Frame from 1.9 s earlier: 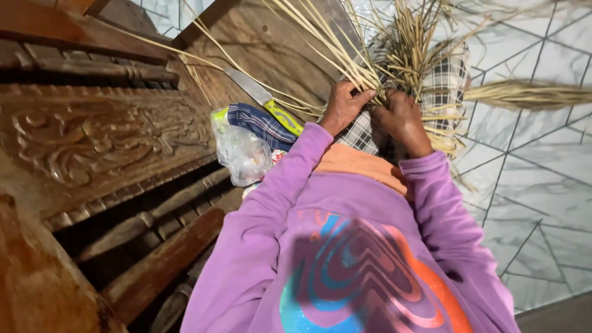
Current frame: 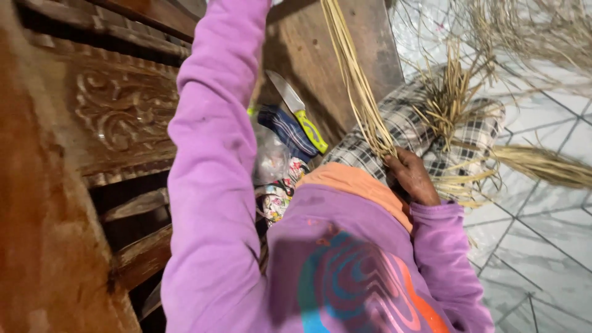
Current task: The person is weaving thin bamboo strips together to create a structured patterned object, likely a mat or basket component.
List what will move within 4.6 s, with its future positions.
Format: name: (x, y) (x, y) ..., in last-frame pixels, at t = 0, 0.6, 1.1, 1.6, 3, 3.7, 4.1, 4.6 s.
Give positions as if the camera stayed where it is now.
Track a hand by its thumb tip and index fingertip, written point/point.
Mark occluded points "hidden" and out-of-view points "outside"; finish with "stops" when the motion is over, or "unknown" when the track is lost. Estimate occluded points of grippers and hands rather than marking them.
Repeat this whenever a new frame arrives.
partly woven bunch of bamboo strips: (388, 155) (386, 145) (390, 140) (403, 133) (435, 144) stops
right hand: (385, 159)/(384, 168) (382, 154)/(378, 158) (394, 146)/(395, 162) (407, 131)/(403, 150) (475, 168)/(488, 155) (459, 132)/(460, 125) (468, 133)/(469, 132) (505, 130)/(506, 133)

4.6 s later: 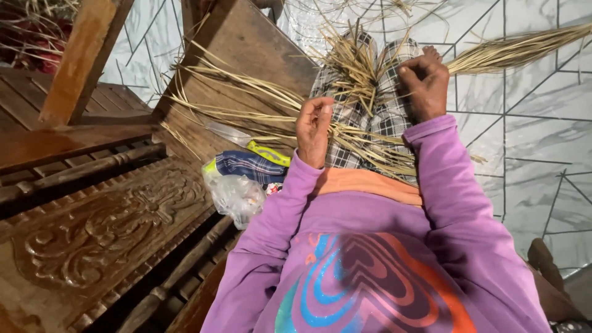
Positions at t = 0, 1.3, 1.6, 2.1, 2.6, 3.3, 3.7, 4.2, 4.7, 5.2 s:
left hand: (331, 110)/(330, 101) (324, 124)/(323, 113) (336, 126)/(338, 119) (363, 140)/(368, 139) (363, 142)/(368, 140) (359, 139)/(365, 139) (405, 171)/(398, 173) (338, 102)/(361, 72) (338, 99)/(354, 75) (321, 114)/(322, 99)
right hand: (401, 70)/(402, 72) (389, 68)/(393, 67) (378, 87)/(381, 76) (379, 82)/(382, 81) (376, 83)/(383, 78) (387, 75)/(385, 80) (385, 78)/(384, 82) (378, 83)/(378, 79) (380, 80)/(385, 81) (347, 107)/(346, 113)

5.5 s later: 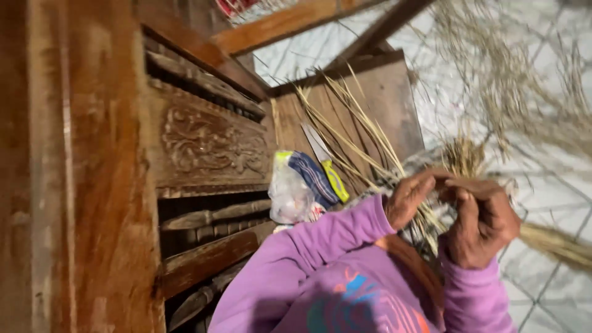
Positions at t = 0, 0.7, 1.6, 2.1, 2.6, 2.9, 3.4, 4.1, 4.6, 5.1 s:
single thin bamboo strip: hidden hidden (393, 172) (423, 182) (433, 153) (465, 212) (455, 224) (437, 219) (423, 208) (410, 202)
left hand: (433, 181)/(453, 178) (364, 136)/(372, 142) (379, 139)/(382, 147) (340, 145)/(334, 152) (316, 115)/(320, 116) (431, 212)/(431, 214) (449, 230)/(448, 229) (422, 217)/(410, 226) (333, 165)/(334, 168) (314, 137)/(311, 144)
right hand: (463, 191)/(459, 185) (435, 151)/(440, 138) (408, 186)/(403, 190) (527, 238)/(525, 233) outside (445, 252)/(429, 223) (449, 230)/(448, 218) (467, 214)/(461, 217) (532, 260)/(532, 259) (539, 287)/(540, 285)

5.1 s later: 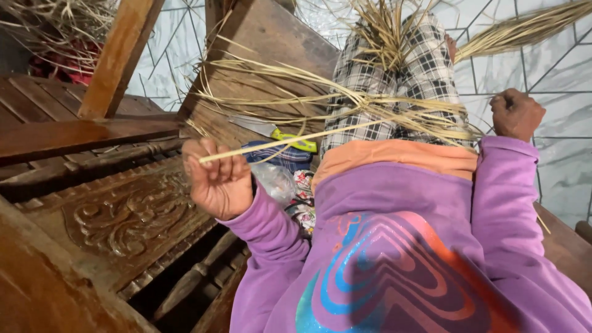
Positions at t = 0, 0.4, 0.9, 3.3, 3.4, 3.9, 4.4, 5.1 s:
single thin bamboo strip: (342, 130) (341, 133) (324, 120) (380, 105) (388, 102) (392, 125) (391, 112) (377, 118)
left hand: (193, 160)/(199, 165) (190, 155)/(196, 163) (299, 145)/(300, 136) (230, 114)/(230, 115) (221, 117)/(220, 115) (203, 131)/(205, 132) (239, 119)/(237, 119) (293, 116)/(298, 115)
right hand: (497, 101)/(497, 98) (511, 110)/(513, 112) (498, 70)/(492, 66) unknown

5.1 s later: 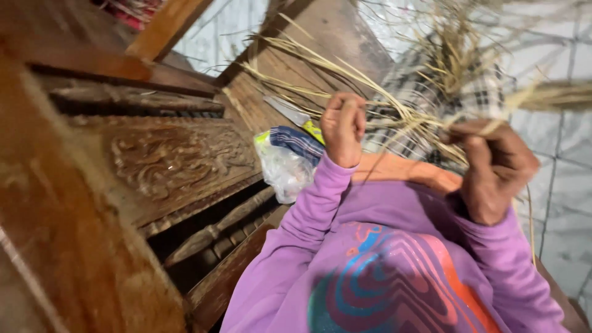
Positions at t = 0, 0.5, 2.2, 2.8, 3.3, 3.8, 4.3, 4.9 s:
single thin bamboo strip: (444, 125) (406, 144) (426, 122) (412, 119) (409, 124) (298, 78) (400, 95) (398, 104)
left hand: (353, 102)/(358, 102) (355, 114)/(361, 117) (283, 92)/(287, 94) (262, 92)/(267, 93) (216, 94)/(219, 94) (196, 85)/(191, 79) (295, 118)/(286, 128) (388, 110)/(394, 100)
right hand: (471, 140)/(462, 130) (393, 155)/(385, 153) unknown

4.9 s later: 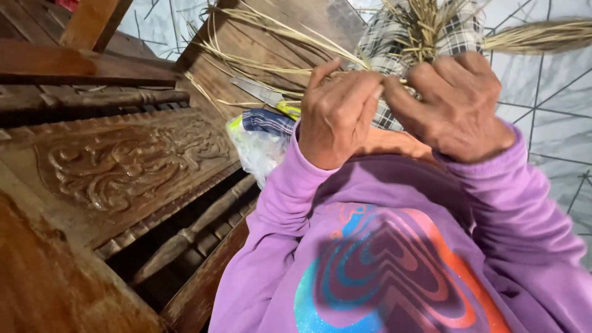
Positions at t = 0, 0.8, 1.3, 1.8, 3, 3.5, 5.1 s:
partly woven bunch of bamboo strips: (384, 81) (384, 81) (384, 81) (393, 89) (381, 101) (382, 97) (367, 94)
single thin bamboo strip: (387, 81) (388, 72) (360, 82) (385, 86) hidden hidden hidden
left hand: (375, 90)/(381, 78) (361, 106)/(358, 106) (348, 89)/(347, 89) (378, 93)/(378, 94) (369, 102)/(364, 100) (370, 97)/(358, 99) (368, 98)/(364, 94)
right hand: (391, 72)/(389, 75) (436, 25)/(426, 13) (529, 94)/(526, 62) (413, 109)/(424, 84) (394, 112)/(404, 115) (398, 109)/(404, 112) unknown

